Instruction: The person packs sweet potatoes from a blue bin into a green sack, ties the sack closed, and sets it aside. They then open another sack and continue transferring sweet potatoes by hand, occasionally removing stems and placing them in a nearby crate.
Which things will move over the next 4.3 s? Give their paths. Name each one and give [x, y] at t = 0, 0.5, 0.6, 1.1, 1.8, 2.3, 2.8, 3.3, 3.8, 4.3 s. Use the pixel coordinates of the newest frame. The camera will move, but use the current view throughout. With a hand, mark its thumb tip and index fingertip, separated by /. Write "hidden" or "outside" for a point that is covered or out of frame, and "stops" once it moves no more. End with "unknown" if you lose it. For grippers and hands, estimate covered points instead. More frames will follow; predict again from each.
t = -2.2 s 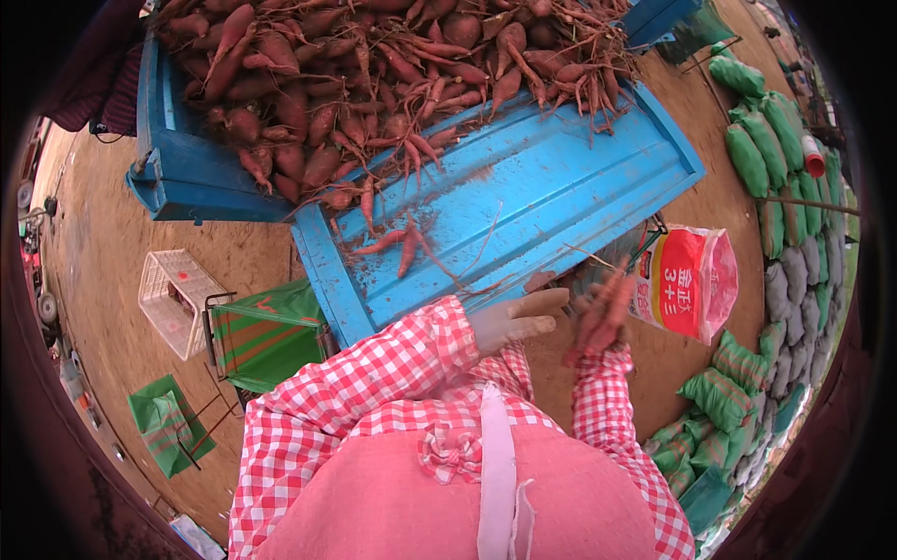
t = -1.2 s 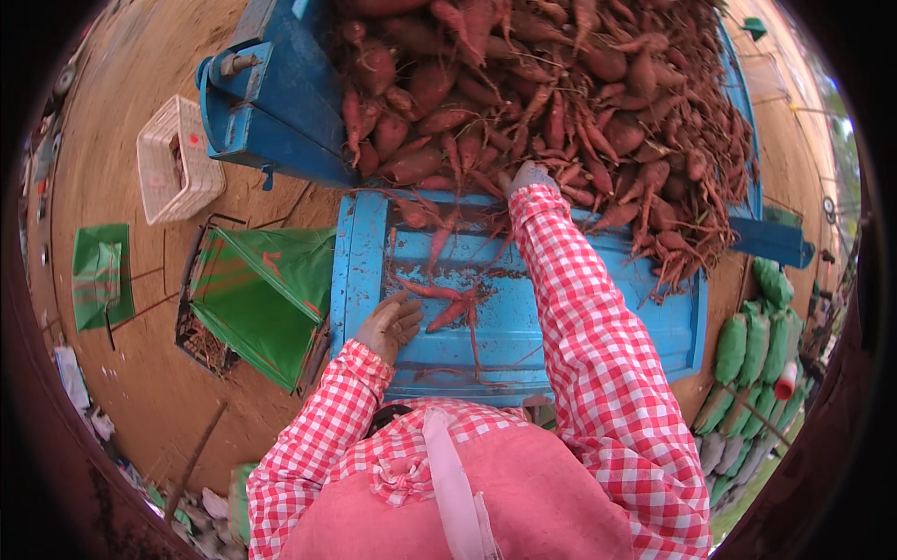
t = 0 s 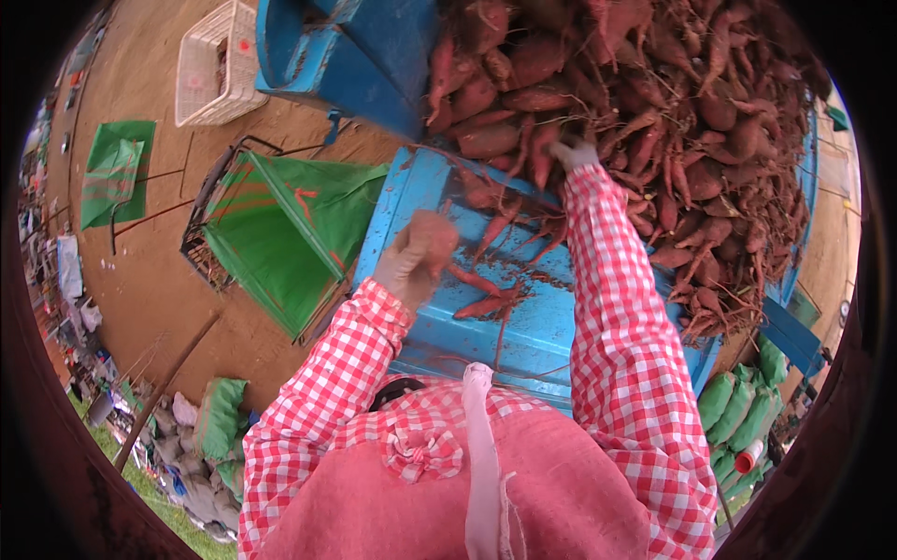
round sweet potato: [432, 235] [490, 256] [524, 249] [524, 300] [500, 286] [453, 259] [232, 249] hidden hidden hidden
pointed sweet potato: [542, 154] [544, 263] [564, 267] [583, 368] [564, 360] [494, 360] [498, 296] [588, 366] hidden hidden
left hand: [410, 231]/[428, 214] [499, 307]/[523, 241] [509, 331]/[540, 266] [522, 382]/[517, 375] [525, 344]/[533, 342] [386, 308]/[426, 304] [200, 292]/[209, 282] [229, 263]/[233, 259] [240, 304]/[251, 296] [268, 341]/[275, 337]
right hand: [545, 142]/[553, 140] [561, 307]/[559, 224] [558, 320]/[569, 236] [549, 383]/[570, 352] [552, 382]/[546, 347] [502, 362]/[503, 311] [504, 293]/[502, 271] [592, 351]/[604, 333] [607, 367]/[617, 365] [618, 295]/[636, 284]

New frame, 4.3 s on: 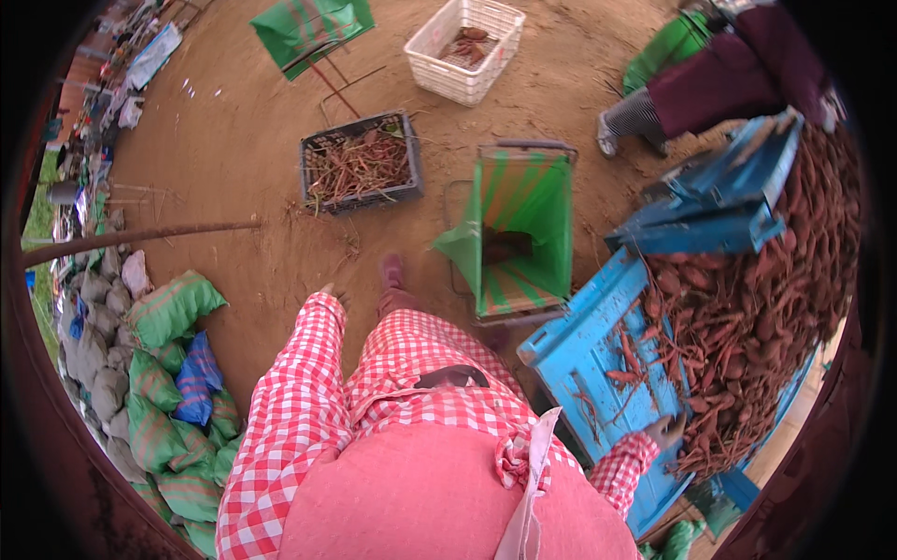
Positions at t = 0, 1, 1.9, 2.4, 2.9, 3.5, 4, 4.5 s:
round sweet potato: hidden [366, 135] [377, 153] [416, 17] hidden hidden hidden hidden
left hand: [327, 283]/[333, 285] [350, 298]/[355, 296] [332, 274]/[339, 271] [303, 253]/[307, 260] [294, 223]/[297, 224] [332, 204]/[337, 200] [388, 274]/[397, 266] [479, 306]/[496, 298]
right hand: [670, 416]/[685, 413] [374, 134]/[378, 128] [375, 157]/[391, 163] [411, 48]/[430, 40] [359, 275]/[377, 267] [388, 328]/[405, 321] [500, 399]/[513, 389] [559, 401]/[580, 392]

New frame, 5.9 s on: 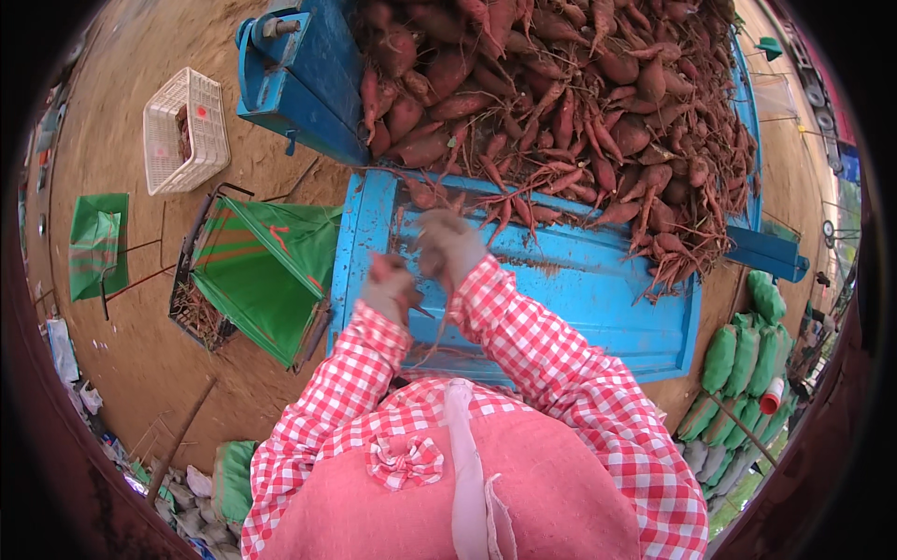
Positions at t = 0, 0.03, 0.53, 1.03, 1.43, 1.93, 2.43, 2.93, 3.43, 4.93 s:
cluster of small sweet potatoes: [388, 276] [377, 280] [403, 286] [413, 274] [401, 255] [264, 353] [268, 386] [108, 187] hidden hidden
thin sweet potato root with stem: [502, 217] [502, 217] [485, 232] [439, 275] [408, 265] [225, 350] [119, 367] hidden hidden hidden
bunch of slender sweet potatoes: [558, 178] [558, 178] [558, 178] [558, 178] hidden hidden hidden hidden [557, 180] [333, 296]
left hand: [406, 275]/[400, 261] [393, 271]/[387, 258] [411, 275]/[418, 262] [421, 264]/[442, 241] [410, 281]/[393, 241] [262, 363]/[259, 342] [244, 389]/[249, 372] [127, 223]/[146, 210] [299, 304]/[315, 288] [359, 288]/[353, 255]
right hand: [429, 226]/[418, 223] [444, 218]/[435, 213] [508, 219]/[511, 208] [438, 300]/[437, 289] [400, 313]/[405, 308] [253, 348]/[259, 338] [173, 375]/[154, 368] [382, 299]/[378, 288] [552, 211]/[565, 189] [377, 328]/[395, 306]

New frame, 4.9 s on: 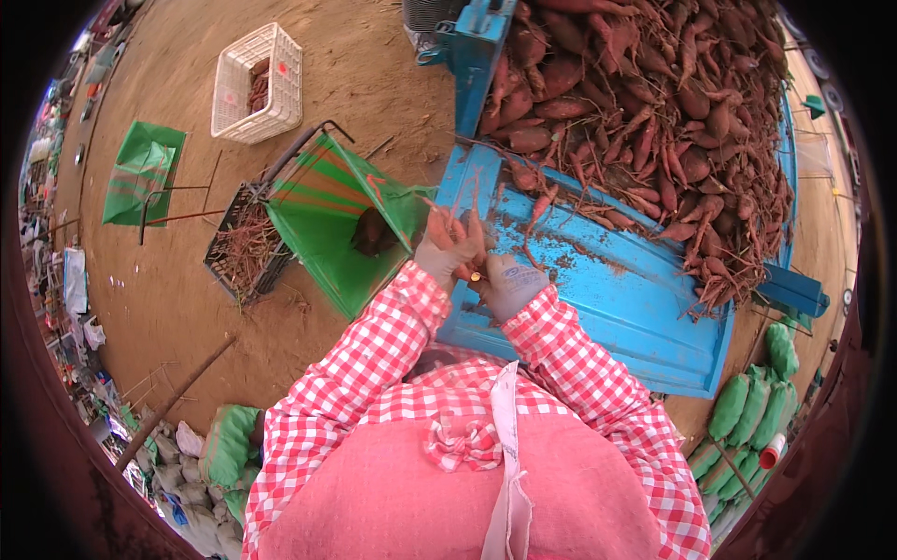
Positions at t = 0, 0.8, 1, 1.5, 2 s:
bunch of slender sweet potatoes: [457, 235] [374, 252] [303, 269] [174, 159] [197, 111]
cut stem with thin roots: [475, 277] [433, 305] [406, 280] [409, 266] [340, 235]
left hand: [475, 237]/[466, 211] [404, 271]/[407, 238] [319, 264]/[336, 229] [179, 150]/[187, 152] [341, 247]/[373, 237]
right hand: [475, 283]/[494, 266] [433, 315]/[437, 309] [406, 288]/[411, 285] [414, 285]/[419, 279] [360, 274]/[357, 243]

